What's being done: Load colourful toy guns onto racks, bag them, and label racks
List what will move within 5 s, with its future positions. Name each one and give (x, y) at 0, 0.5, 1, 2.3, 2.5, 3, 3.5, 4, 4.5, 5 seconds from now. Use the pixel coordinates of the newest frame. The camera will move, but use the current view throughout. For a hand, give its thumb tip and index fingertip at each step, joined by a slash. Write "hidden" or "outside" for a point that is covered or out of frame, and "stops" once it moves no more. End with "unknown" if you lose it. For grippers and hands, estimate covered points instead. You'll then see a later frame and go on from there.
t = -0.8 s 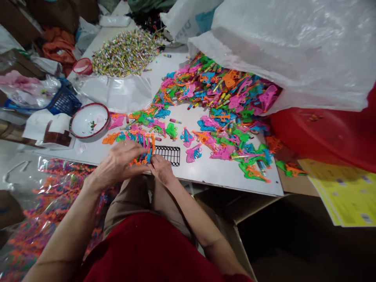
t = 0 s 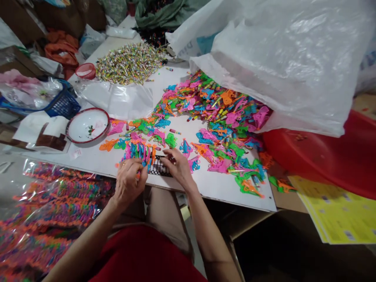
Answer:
black plastic rack: (157, 165) (159, 166) (164, 161) stops
pink and blue toy gun: (186, 147) (186, 147) (186, 147) (186, 147) (186, 147) (186, 147) (186, 147) (186, 147) (187, 146) (181, 129)
left hand: (144, 167)/(144, 170) (142, 169)/(147, 166) (141, 170)/(157, 155) (143, 167)/(157, 159) (143, 167)/(155, 161) (143, 141)/(146, 128) (154, 161)/(154, 146) (138, 176)/(148, 168) (138, 171)/(146, 159) (155, 146)/(153, 145)
right hand: (156, 160)/(157, 153) (145, 145)/(145, 146) (210, 145)/(207, 144) (151, 169)/(149, 169) (149, 172)/(147, 171) (226, 138)/(222, 134) (220, 140)/(216, 133) (213, 113)/(208, 110) (189, 145)/(187, 143) (185, 136)/(185, 137)

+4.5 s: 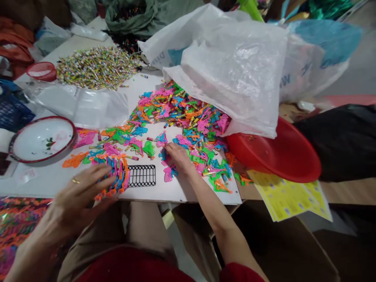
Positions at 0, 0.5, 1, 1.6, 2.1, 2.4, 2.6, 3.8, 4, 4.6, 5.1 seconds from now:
pink and blue toy gun: (164, 154) (158, 137) (135, 166) (129, 179) (129, 177) (129, 177) (129, 177) (129, 177) (129, 177) hidden hidden
orange toy gun: hidden hidden hidden hidden hidden (178, 126) (173, 121) (145, 169) (133, 177) (126, 175) (126, 181)
left hand: (111, 189)/(119, 174) (131, 157)/(130, 155) (136, 157)/(136, 146) (136, 162)/(133, 154) (133, 161)/(132, 151) (131, 158)/(131, 149) (132, 158)/(131, 149) (127, 155)/(126, 144) (127, 155)/(126, 145) (127, 155)/(127, 145) (129, 160)/(130, 151)
right hand: (167, 152)/(165, 150) (162, 143)/(162, 144) (135, 168)/(129, 164) (129, 170)/(126, 167) (179, 121)/(177, 120) (175, 133)/(172, 129) (173, 125)/(171, 124) (133, 179)/(130, 176) (132, 182)/(128, 180) (133, 184)/(128, 179) (146, 163)/(140, 155)

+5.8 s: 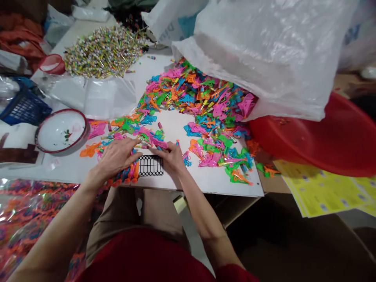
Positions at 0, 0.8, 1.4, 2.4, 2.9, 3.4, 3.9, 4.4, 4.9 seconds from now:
pink toy gun: (167, 120) (141, 160) (140, 163) (140, 163) (140, 163) hidden hidden hidden hidden
green toy gun: hidden hidden (164, 97) (149, 169) (143, 168) (138, 170) stops
orange and blue toy gun: hidden hidden hidden (158, 110) (158, 110) (158, 110) (161, 109) (154, 141) (152, 149)
left hand: (142, 149)/(141, 138) (143, 151)/(145, 138) (140, 148)/(146, 142) (139, 149)/(142, 139) (140, 149)/(143, 140) (140, 149)/(144, 141) (140, 149)/(143, 143) (146, 147)/(148, 137) (152, 154)/(149, 137)

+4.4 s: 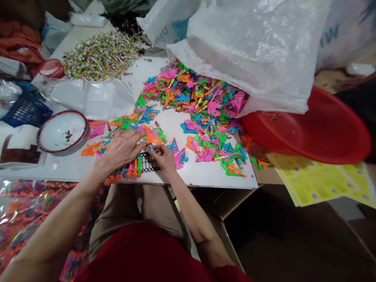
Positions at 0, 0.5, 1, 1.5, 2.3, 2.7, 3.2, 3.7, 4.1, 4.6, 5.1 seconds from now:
orange and blue toy gun: (153, 139) (151, 148) (144, 157) hidden hidden hidden hidden hidden hidden hidden hidden
green and pink toy gun: hidden hidden hidden (150, 93) (162, 166) (144, 166) (144, 166) (146, 171) stops
left hand: (145, 144)/(146, 135) (151, 151)/(148, 135) (147, 148)/(149, 140) (144, 147)/(149, 140) (140, 147)/(146, 142) (141, 146)/(146, 142) (142, 147)/(147, 143) (142, 148)/(147, 145) (147, 150)/(153, 150) (146, 150)/(150, 152) (147, 150)/(153, 144)
right hand: (150, 149)/(153, 149) (144, 157)/(140, 153) (145, 157)/(140, 154) (154, 102)/(150, 102) (150, 172)/(148, 171) (147, 174)/(145, 174) (146, 176)/(144, 163) (156, 166)/(153, 153) (167, 100)/(165, 100) (172, 114)/(173, 115) (170, 128)/(172, 127)

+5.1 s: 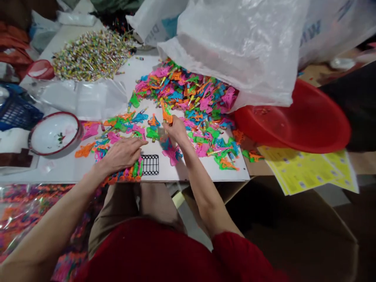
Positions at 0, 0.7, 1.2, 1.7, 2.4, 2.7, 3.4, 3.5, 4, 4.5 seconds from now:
orange and green toy gun: (166, 114) (144, 157) (141, 158) stops
pink toy gun: hidden hidden hidden (216, 151) (158, 159) (204, 139) hidden hidden hidden hidden
green toy gun: hidden hidden hidden hidden hidden hidden (165, 112) (169, 115) (154, 139) (156, 157)
left hand: (140, 149)/(146, 143) (148, 153)/(147, 141) (144, 152)/(145, 143) (142, 149)/(145, 141) (139, 144)/(142, 137) stops
right hand: (162, 126)/(164, 125) (147, 160)/(143, 156) (142, 158)/(141, 158) (218, 155)/(211, 150) (151, 170)/(151, 169) (200, 151)/(202, 153) (164, 127)/(162, 127) (168, 132)/(167, 130) (154, 150)/(154, 149) (149, 168)/(145, 167)

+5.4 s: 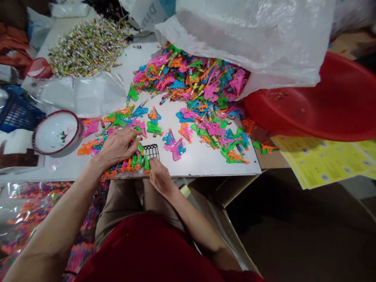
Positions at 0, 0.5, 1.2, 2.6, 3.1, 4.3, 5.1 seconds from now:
green toy gun: (146, 161) (143, 157) (132, 166) stops
orange and green toy gun: hidden hidden hidden (151, 149) (149, 151) (142, 156) (136, 153)
blue toy gun: hidden hidden hidden (138, 112) (138, 112) (138, 112) (155, 127)
left hand: (138, 140)/(142, 134) (139, 139)/(143, 132) (143, 170)/(147, 162) (152, 148)/(148, 132) (151, 154)/(152, 135) (143, 147)/(148, 139) (136, 138)/(138, 129)
right hand: (150, 167)/(146, 167) (149, 165)/(145, 165) (182, 113)/(177, 110) (150, 154)/(145, 149) (150, 155)/(145, 152) (147, 155)/(144, 154) (155, 140)/(157, 136)

